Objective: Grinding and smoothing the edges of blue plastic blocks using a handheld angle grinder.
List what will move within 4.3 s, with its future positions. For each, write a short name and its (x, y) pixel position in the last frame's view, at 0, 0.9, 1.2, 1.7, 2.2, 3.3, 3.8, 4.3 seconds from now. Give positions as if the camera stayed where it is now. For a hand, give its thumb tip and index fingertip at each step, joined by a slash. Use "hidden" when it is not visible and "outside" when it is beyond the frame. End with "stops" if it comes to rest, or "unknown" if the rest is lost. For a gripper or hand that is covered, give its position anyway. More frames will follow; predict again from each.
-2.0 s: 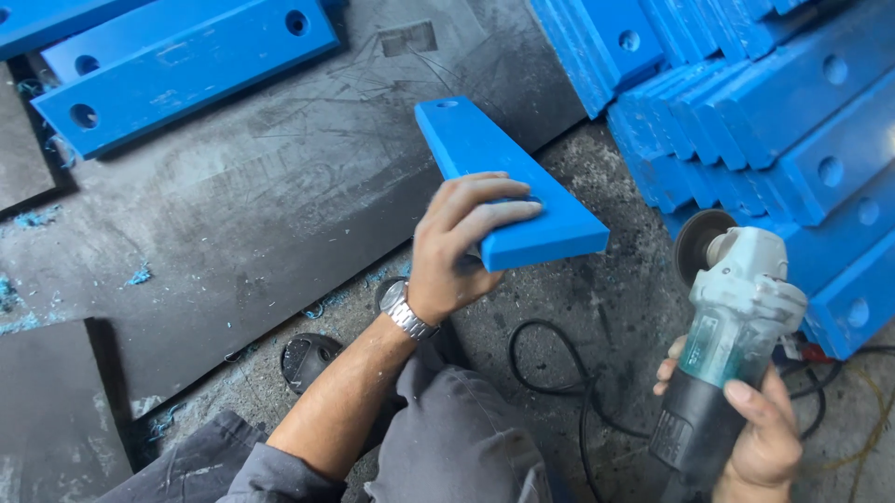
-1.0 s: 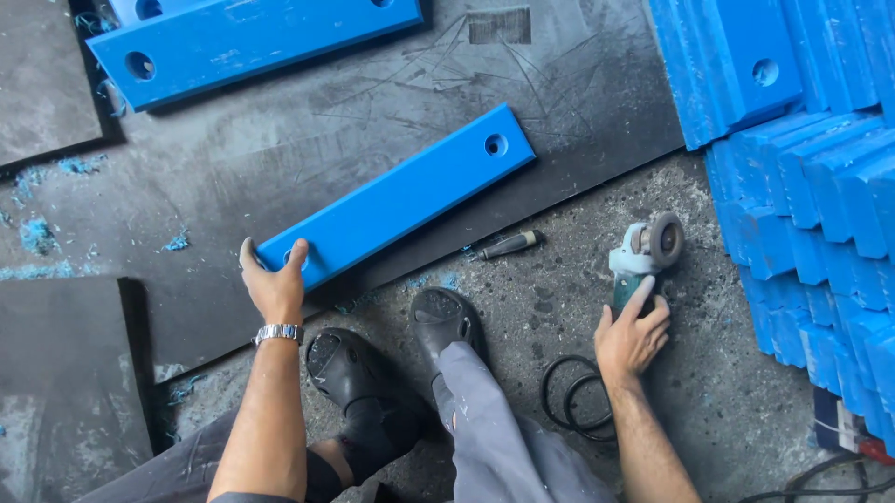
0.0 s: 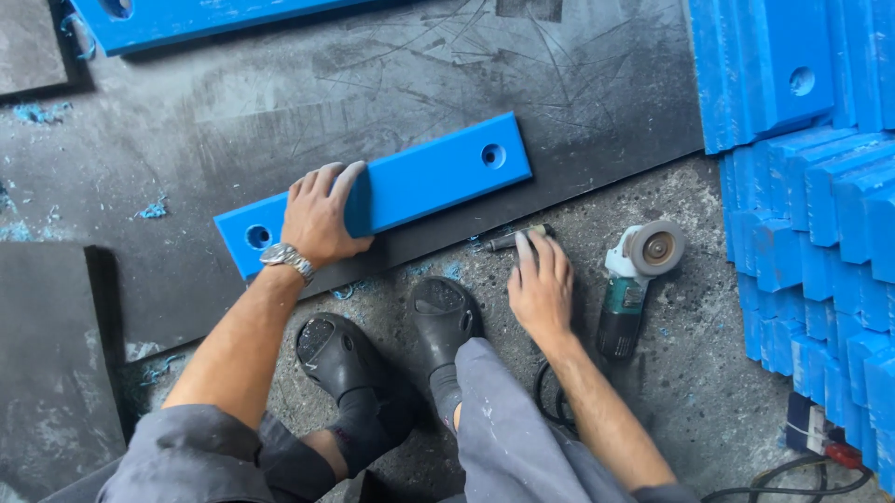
blue plastic block with two holes: (378, 196) (357, 203) (356, 200) (358, 202) (375, 199) (530, 133) stops
hand deburring tool: (515, 239) (497, 137) (508, 156) (545, 138) (594, 114) (456, 174) (450, 161) hidden
left hand: (366, 239)/(358, 161) (408, 227)/(388, 149) (407, 226)/(386, 147) (407, 228)/(386, 148) (359, 247)/(344, 167) (432, 229)/(404, 154) (432, 227)/(404, 153) (437, 222)/(409, 151)
right hand: (517, 269)/(523, 237) (493, 152)/(504, 137) (504, 172)/(522, 165) (474, 148)/(480, 134) (588, 119)/(600, 115) (456, 182)/(458, 171) (448, 169)/(460, 161) (445, 207)/(451, 204)

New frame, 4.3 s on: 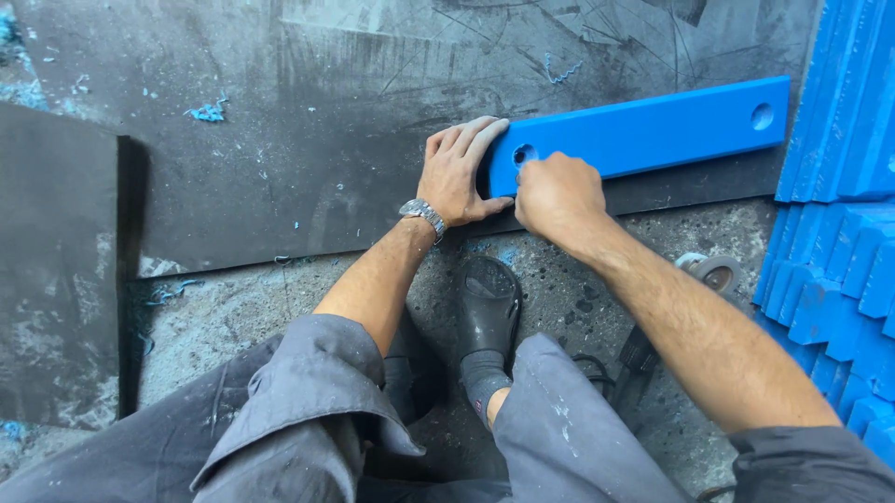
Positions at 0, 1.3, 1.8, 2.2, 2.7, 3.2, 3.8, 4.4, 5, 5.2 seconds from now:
blue plastic block with two holes: (640, 137) (660, 133) (653, 152) (638, 185) (598, 207) outside hidden hidden hidden hidden
blue plastic block with two holes: outside outside outside outside outside outside outside outside (476, 219) (473, 192)
hand deburring tool: hidden (564, 238) (576, 249) (621, 234) (676, 223) outside (863, 149) (868, 141) (581, 313) (598, 240)
left hand: (505, 205)/(502, 121) (525, 169)/(521, 158) (503, 223)/(532, 152) (502, 277)/(511, 198) (452, 300)/(494, 213) outside (547, 248)/(543, 225) (535, 236)/(527, 219) (373, 125)/(371, 134) (388, 152)/(383, 158)
right hand: (522, 192)/(526, 189) (566, 242)/(563, 238) (579, 224)/(559, 233) (612, 205)/(604, 216) (682, 184)/(667, 195) outside (839, 153)/outside (801, 157)/(845, 132) (590, 340)/(569, 263) (619, 251)/(599, 214)

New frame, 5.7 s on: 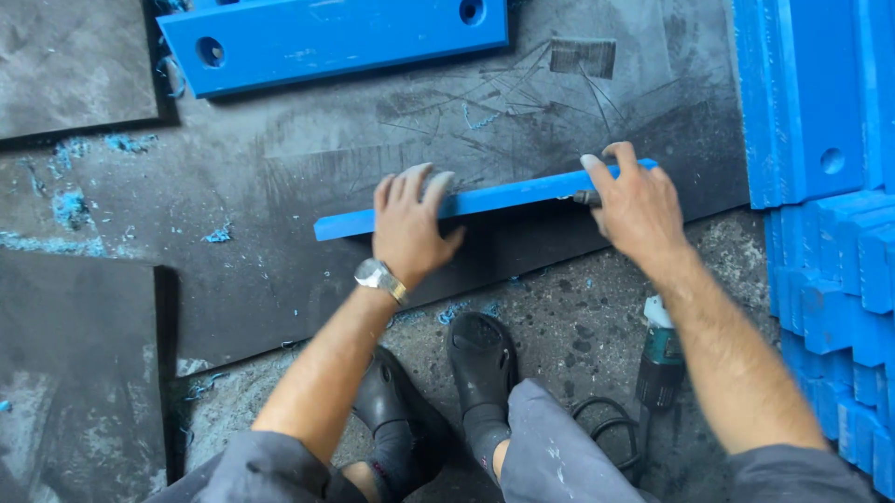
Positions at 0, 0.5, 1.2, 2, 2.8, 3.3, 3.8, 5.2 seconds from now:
blue plastic block with two holes: (487, 198) (490, 199) (489, 198) (502, 200) stops
angle grinder: (663, 347) (663, 347) (663, 347) (669, 317) (722, 240) (704, 238) (597, 245) (563, 254)
hand deburring tool: (590, 198) (520, 277) (524, 261) stops
left hand: (458, 222)/(446, 171) (441, 217)/(428, 197) (441, 216)/(426, 196) (440, 221)/(427, 199) (417, 231)/(406, 213) stops
right hand: (601, 209)/(590, 161) (524, 291)/(516, 272) (552, 315)/(565, 292) (647, 340)/(662, 332) (685, 261)/(700, 249) (673, 260)/(688, 246) (576, 287)/(605, 253) (546, 303)/(584, 238)

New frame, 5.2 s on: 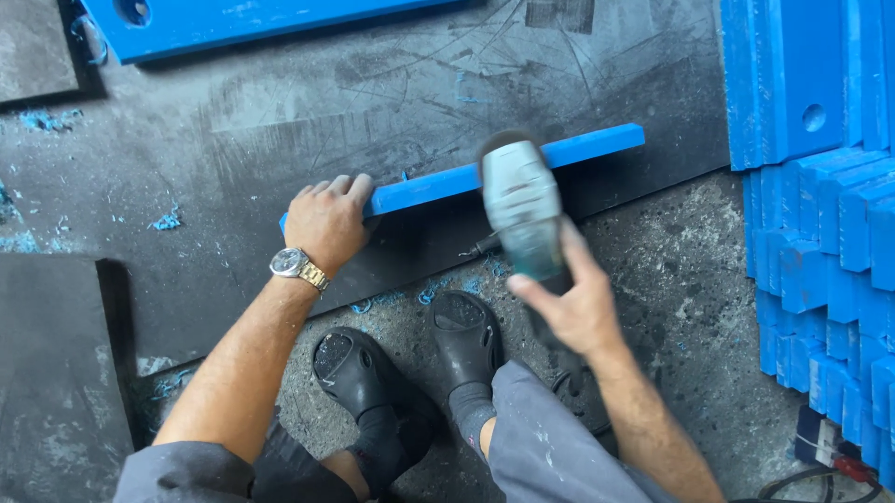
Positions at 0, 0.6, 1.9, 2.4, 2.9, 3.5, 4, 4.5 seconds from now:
blue plastic block with two holes: (464, 179) (531, 164) (528, 156) (528, 156) (524, 156) (527, 155) (534, 148) (544, 153)
angle grinder: (529, 231) (559, 233) (425, 267) (441, 260) (471, 261) (497, 264) (404, 277) (593, 247)
left hand: (373, 214)/(363, 197) (402, 217)/(408, 194) (384, 225)/(377, 196) (386, 224)/(378, 195) (386, 223)/(376, 193) (385, 222)/(377, 193) (386, 220)/(374, 192) (408, 224)/(403, 190)
right hand: (513, 282)/(551, 212) (549, 265)/(578, 202) (445, 309)/(473, 228) (462, 299)/(492, 222) (480, 297)/(516, 228) (510, 303)/(534, 234) (444, 327)/(456, 232) (600, 284)/(638, 199)

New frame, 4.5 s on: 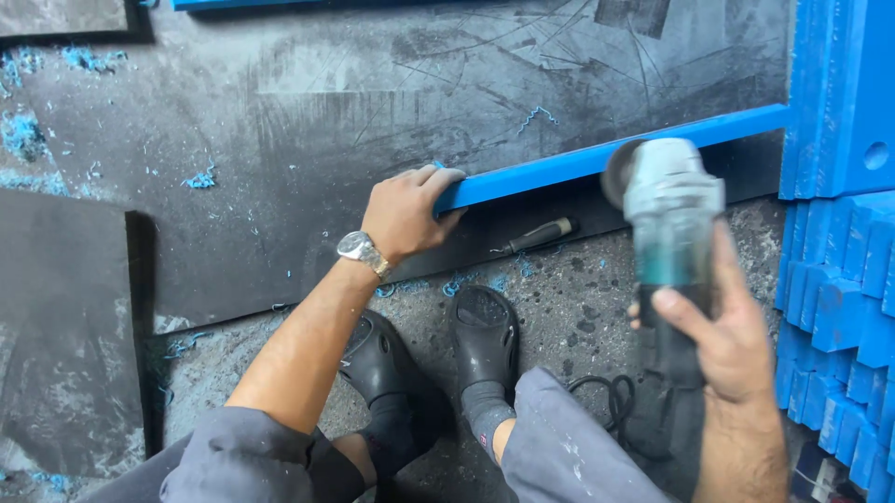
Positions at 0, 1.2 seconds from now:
blue plastic block with two holes: (613, 156) (554, 136)
angle grinder: (671, 258) (823, 268)
left hand: (458, 212)/(459, 177) (392, 170)/(373, 119)
right hand: (660, 298)/(708, 215) (773, 324)/(785, 273)

